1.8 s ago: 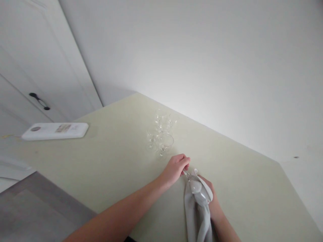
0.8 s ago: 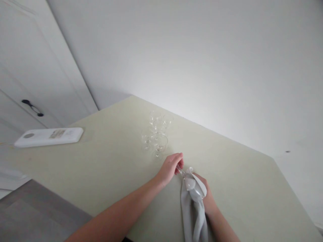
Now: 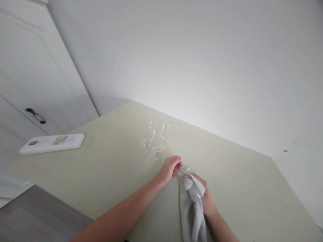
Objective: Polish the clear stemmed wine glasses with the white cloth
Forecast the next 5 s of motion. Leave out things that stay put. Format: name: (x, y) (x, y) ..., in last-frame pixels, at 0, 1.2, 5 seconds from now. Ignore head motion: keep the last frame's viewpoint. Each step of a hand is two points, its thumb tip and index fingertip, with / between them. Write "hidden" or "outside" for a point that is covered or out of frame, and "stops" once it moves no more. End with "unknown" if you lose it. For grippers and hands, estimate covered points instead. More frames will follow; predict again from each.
right hand: (189, 187)/(185, 182) (190, 186)/(188, 189) (189, 185)/(184, 181)

